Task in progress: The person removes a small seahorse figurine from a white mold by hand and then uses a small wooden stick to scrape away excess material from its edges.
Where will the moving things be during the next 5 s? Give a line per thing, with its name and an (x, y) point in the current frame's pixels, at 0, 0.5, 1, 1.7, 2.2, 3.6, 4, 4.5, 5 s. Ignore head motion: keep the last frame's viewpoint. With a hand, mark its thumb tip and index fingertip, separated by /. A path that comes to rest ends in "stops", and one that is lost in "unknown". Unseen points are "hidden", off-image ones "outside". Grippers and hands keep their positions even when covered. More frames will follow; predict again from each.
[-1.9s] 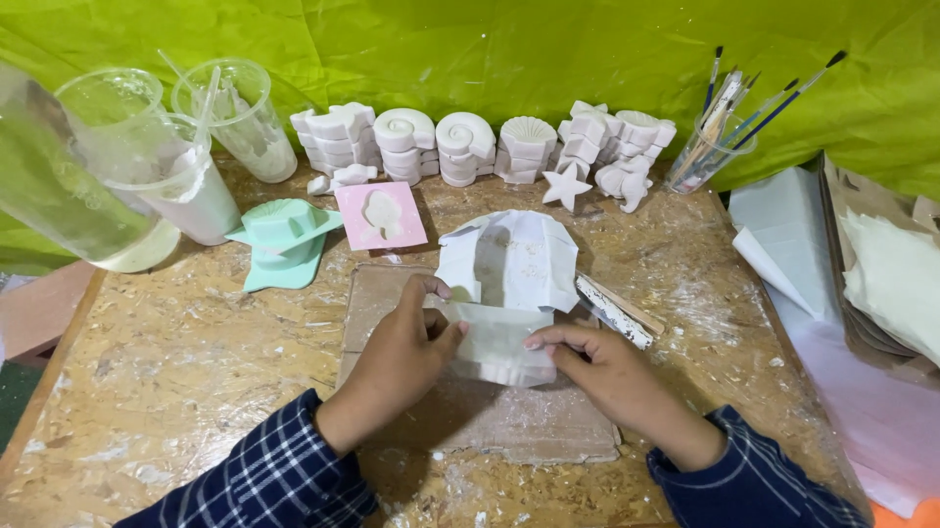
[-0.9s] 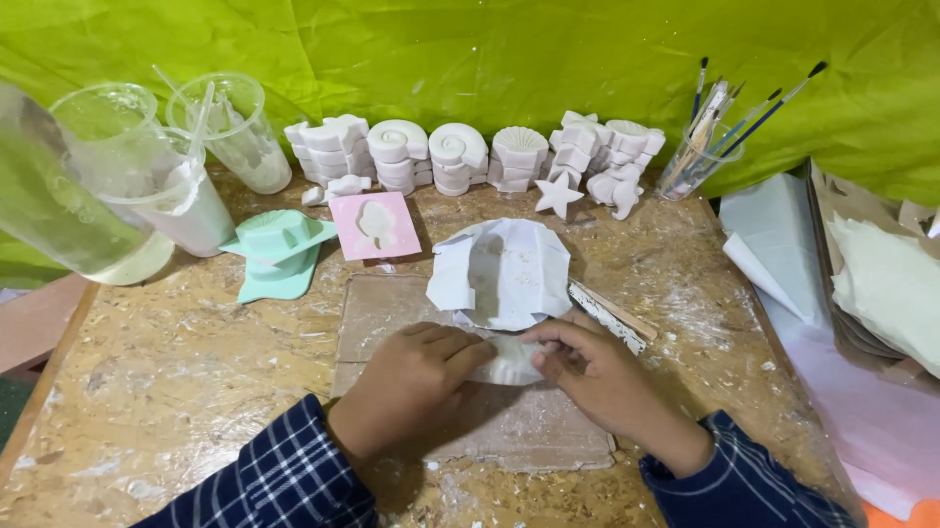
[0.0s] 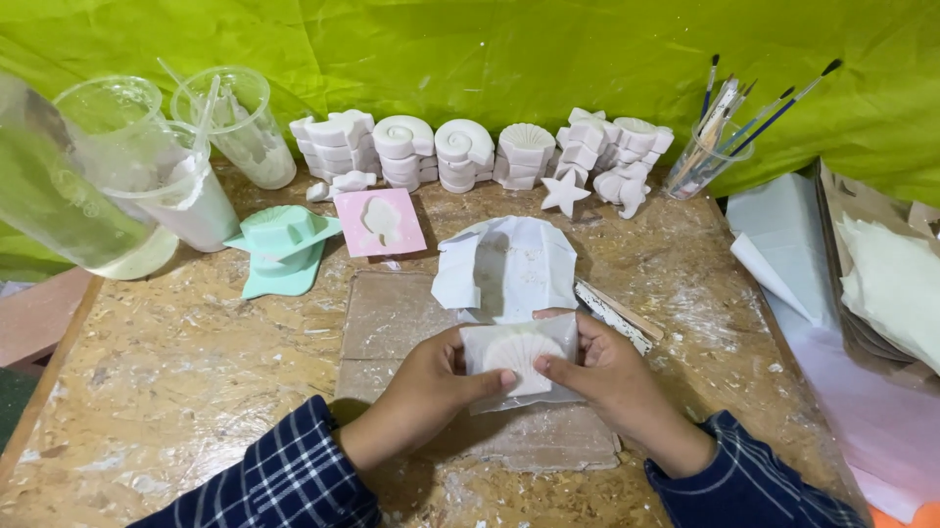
translucent bag with plaster shell: (519, 361) (520, 357) (510, 360) (660, 225) stops
white folded paper tray: (505, 270) (505, 270) (505, 270) (505, 270) (505, 270) (540, 328) (538, 337) (534, 341) (506, 355)
left hand: (512, 383)/(508, 344) (473, 331)/(515, 330) (458, 327)/(497, 335) (426, 310)/(453, 297) (442, 313)/(458, 295) (476, 394)/(493, 366) (484, 409)/(501, 384) (485, 406)/(501, 381) (482, 391)/(480, 377)
right hand: (541, 365)/(536, 324) (550, 335)/(533, 329) (531, 355)/(516, 334) (678, 222)/(682, 225) (675, 221)/(693, 219) (665, 153)/(635, 102) (605, 196)/(644, 158) (618, 196)/(644, 158) (622, 202)/(641, 148)

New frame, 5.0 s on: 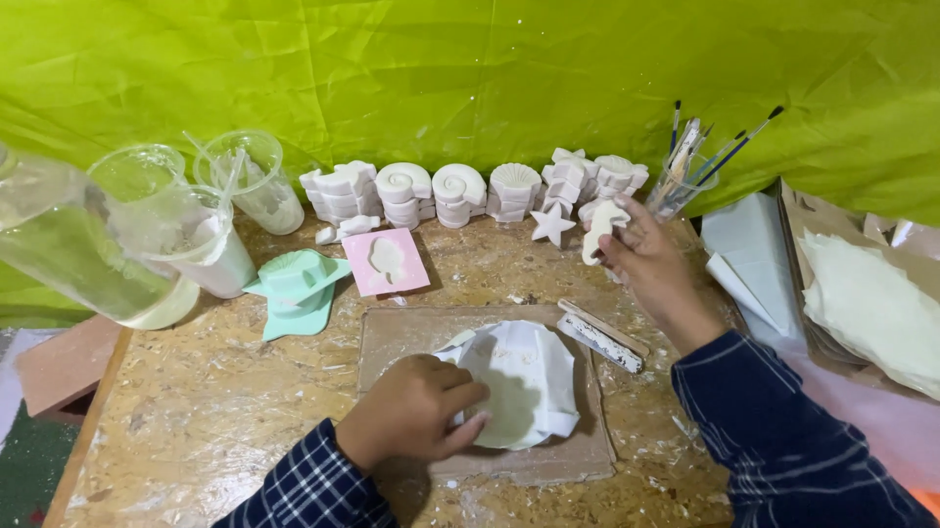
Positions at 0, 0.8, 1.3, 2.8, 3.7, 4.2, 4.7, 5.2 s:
white plaster seahorse: (601, 229) (496, 373) stops
small wooden stick: (605, 326) hidden hidden (530, 363) (520, 366) (522, 373) (520, 373) (522, 381)
left hand: (490, 416)/(487, 403) (507, 395)/(505, 336) (511, 405)/(509, 351) (501, 406)/(482, 326) (504, 407)/(491, 328) stops
right hand: (601, 241)/(615, 191) (560, 325)/(543, 290) (605, 315)/(597, 286) (550, 381)/(537, 350) (544, 390)/(543, 367) (542, 399)/(543, 372) stops

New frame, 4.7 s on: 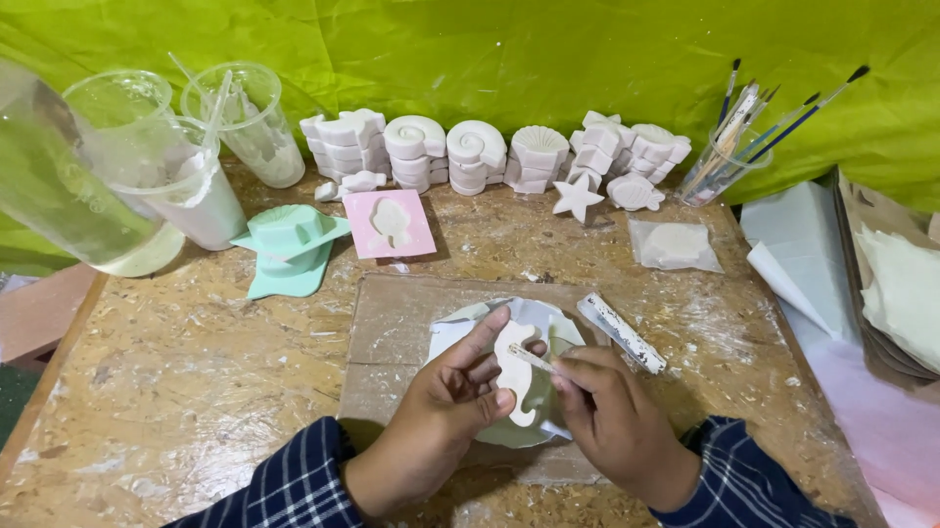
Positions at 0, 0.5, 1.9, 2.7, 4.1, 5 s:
small wooden stick: (536, 361) (538, 370) (543, 365) (540, 352) (539, 376) (532, 414)
right hand: (559, 397)/(562, 362) (561, 401)/(563, 369) (564, 393)/(568, 362) (563, 380)/(565, 353) (564, 396)/(568, 372) (572, 401)/(557, 395)

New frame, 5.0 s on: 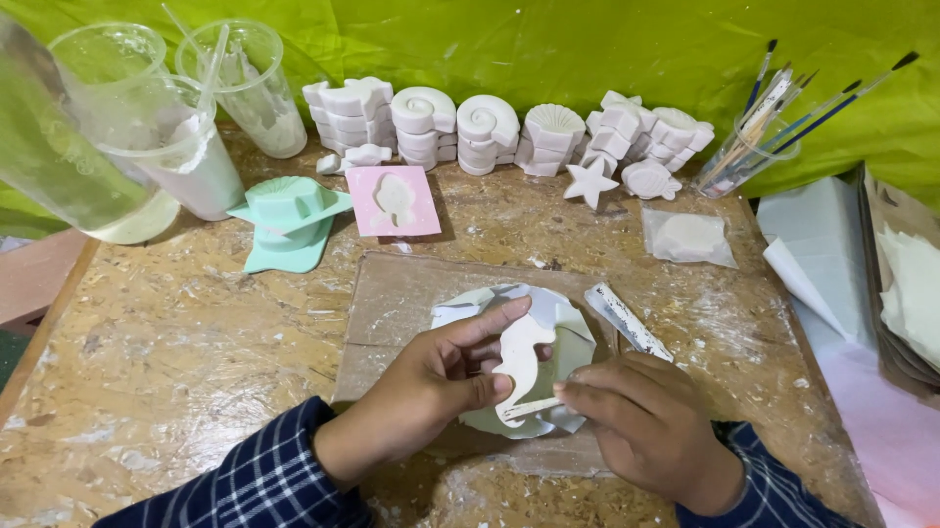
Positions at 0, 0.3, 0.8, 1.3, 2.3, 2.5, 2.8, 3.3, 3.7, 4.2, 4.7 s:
white plaster seahorse: (519, 362) (492, 331) (485, 341) (483, 346) (508, 365) (508, 365) (506, 360) (506, 354) (507, 353) (509, 356) (506, 349)
small wooden stick: (536, 406) (554, 369) (548, 375) (550, 364) (543, 360) (544, 353) (542, 352) (539, 356) (540, 354) (541, 357) (531, 373)
left hand: (514, 388)/(529, 305) (499, 356)/(490, 283) (501, 361)/(477, 314) (493, 347)/(458, 320) (508, 366)/(513, 319) (508, 366)/(518, 321) (504, 365)/(515, 308) (501, 361)/(512, 304) (501, 361)/(513, 305) (507, 372)/(516, 296) (504, 372)/(507, 290)
right hand: (578, 394)/(563, 388) (583, 394)/(589, 363) (575, 399)/(577, 369) (573, 392)/(579, 364) (561, 392)/(568, 359) (564, 389)/(571, 356) (562, 387)/(568, 357) (560, 392)/(568, 359) (563, 390)/(570, 357) (559, 390)/(569, 357) (557, 401)/(557, 372)

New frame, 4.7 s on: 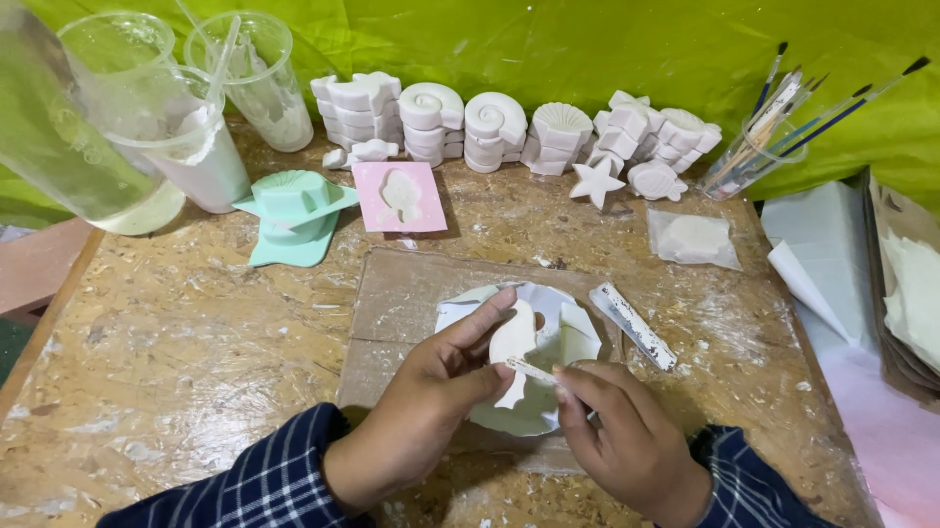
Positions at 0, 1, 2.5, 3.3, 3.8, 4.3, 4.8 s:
white plaster seahorse: (513, 348) (518, 337) (510, 329) (502, 330) (497, 326) (491, 324) (511, 340)
small wooden stick: (536, 373) (554, 355) (555, 366) (550, 373) (552, 370) (541, 368) (598, 335)
left hand: (511, 371)/(514, 289) (523, 387)/(507, 284) (519, 387)/(490, 279) (519, 389)/(481, 270) (499, 351)/(469, 267) (498, 353)/(468, 272) (520, 375)/(509, 299)
right hand: (562, 401)/(562, 372) (573, 385)/(582, 357) (577, 394)/(581, 364) (571, 403)/(579, 372) (572, 397)/(582, 366) (561, 395)/(567, 365) (617, 367)/(621, 331)

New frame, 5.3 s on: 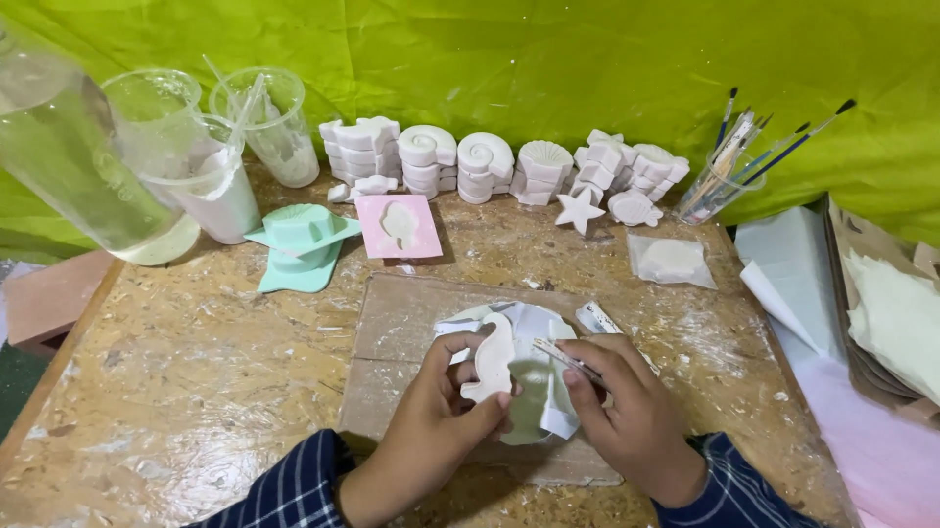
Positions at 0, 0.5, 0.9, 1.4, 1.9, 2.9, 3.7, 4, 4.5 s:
white plaster seahorse: (492, 359) (508, 373) (507, 379) (511, 370) (509, 376) (506, 375) (509, 377) (508, 374) (500, 370)
small wooden stick: (564, 358) (526, 383) (531, 374) (518, 389) (523, 378) (532, 373) (524, 378) (529, 369) (531, 368)
left hand: (508, 397)/(491, 350) (509, 410)/(504, 374) (509, 412)/(506, 380) (505, 408)/(502, 366) (506, 409)/(506, 371) (506, 410)/(507, 365) (510, 413)/(513, 359) (510, 411)/(510, 354) (505, 402)/(504, 347)
right hand: (572, 377)/(566, 346) (557, 409)/(550, 381) (557, 404)/(558, 372) (551, 418)/(542, 387) (548, 406)/(548, 378) (555, 400)/(558, 369) (552, 409)/(549, 375) (551, 408)/(551, 370) (558, 404)/(556, 367)

